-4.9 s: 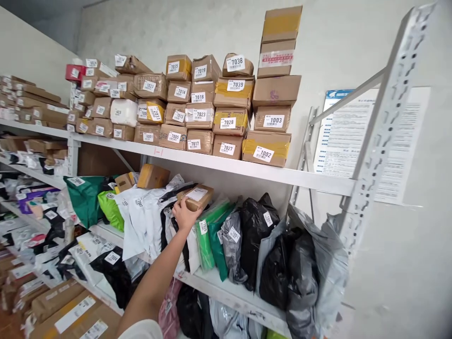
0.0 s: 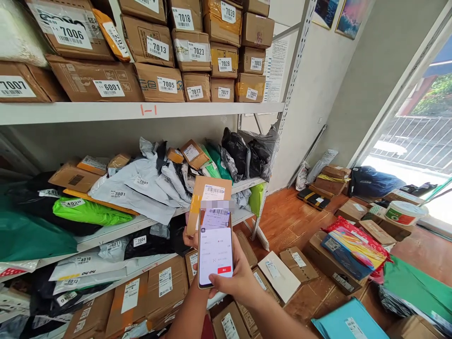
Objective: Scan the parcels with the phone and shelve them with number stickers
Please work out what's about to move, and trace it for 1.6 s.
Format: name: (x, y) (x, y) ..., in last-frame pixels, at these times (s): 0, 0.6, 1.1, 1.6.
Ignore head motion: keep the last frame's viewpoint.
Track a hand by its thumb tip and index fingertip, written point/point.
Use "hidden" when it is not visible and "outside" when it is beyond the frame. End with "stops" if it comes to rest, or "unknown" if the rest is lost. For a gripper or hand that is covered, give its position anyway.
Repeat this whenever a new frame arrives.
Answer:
smartphone with lit scanning screen: (215, 245) (216, 244) (232, 238) (293, 214)
right hand: (210, 280)/(218, 228) (209, 282)/(218, 229) (238, 270)/(236, 223) (299, 229)/(296, 207)

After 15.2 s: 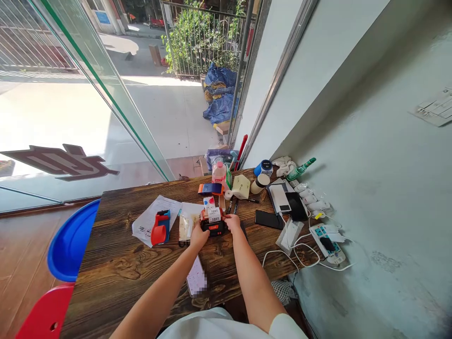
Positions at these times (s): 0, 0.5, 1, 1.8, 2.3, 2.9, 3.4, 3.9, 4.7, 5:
left hand: (206, 231)/(201, 219) (206, 223)/(206, 213) (204, 222)/(205, 212) (199, 221)/(206, 217) (201, 231)/(209, 221) (204, 225)/(207, 212) (217, 212)/(211, 201) (204, 236)/(195, 225) (195, 257)/(186, 243) unknown
right hand: (222, 216)/(224, 216) (215, 217)/(217, 215) (214, 219)/(218, 215) (217, 220)/(221, 222) (218, 218)/(220, 219) (219, 247)/(218, 243) (215, 265)/(215, 265) (230, 270)/(227, 265) (279, 251)/(277, 250) (317, 223)/(317, 223)

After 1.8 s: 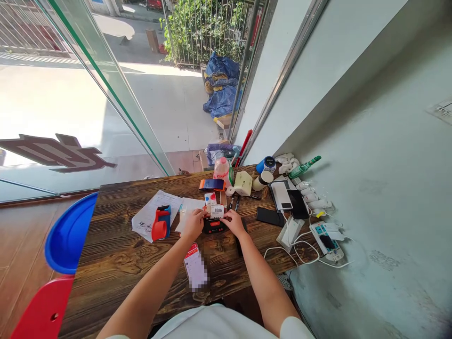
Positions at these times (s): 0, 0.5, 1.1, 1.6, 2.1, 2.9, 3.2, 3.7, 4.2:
left hand: (201, 217)/(208, 213) (203, 227)/(211, 217) (206, 222)/(209, 208) (221, 208)/(214, 197) (207, 234)/(197, 222) (198, 255)/(188, 240) unknown
right hand: (220, 217)/(223, 218) (221, 215)/(223, 216) (222, 244)/(221, 240) (216, 261)/(217, 261) (232, 267)/(229, 261) (281, 249)/(280, 248) (320, 222)/(320, 222) (295, 217)/(294, 210) (247, 231)/(246, 229)

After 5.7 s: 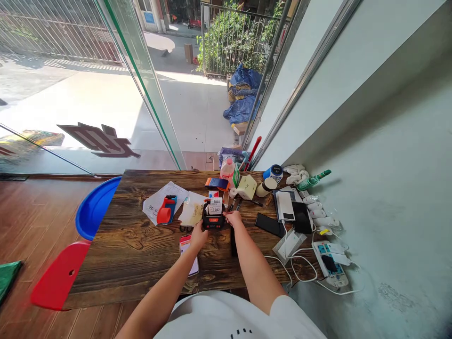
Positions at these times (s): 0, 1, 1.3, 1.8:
white number sticker: (215, 209) (215, 203) (223, 206) (260, 208)
left hand: (205, 231)/(203, 220) (209, 206)/(207, 206) (210, 208)/(212, 205) (216, 209)/(216, 206)
right hand: (224, 211)/(225, 214) (215, 212)/(218, 206) (220, 213)/(222, 208) (255, 208)/(257, 209)

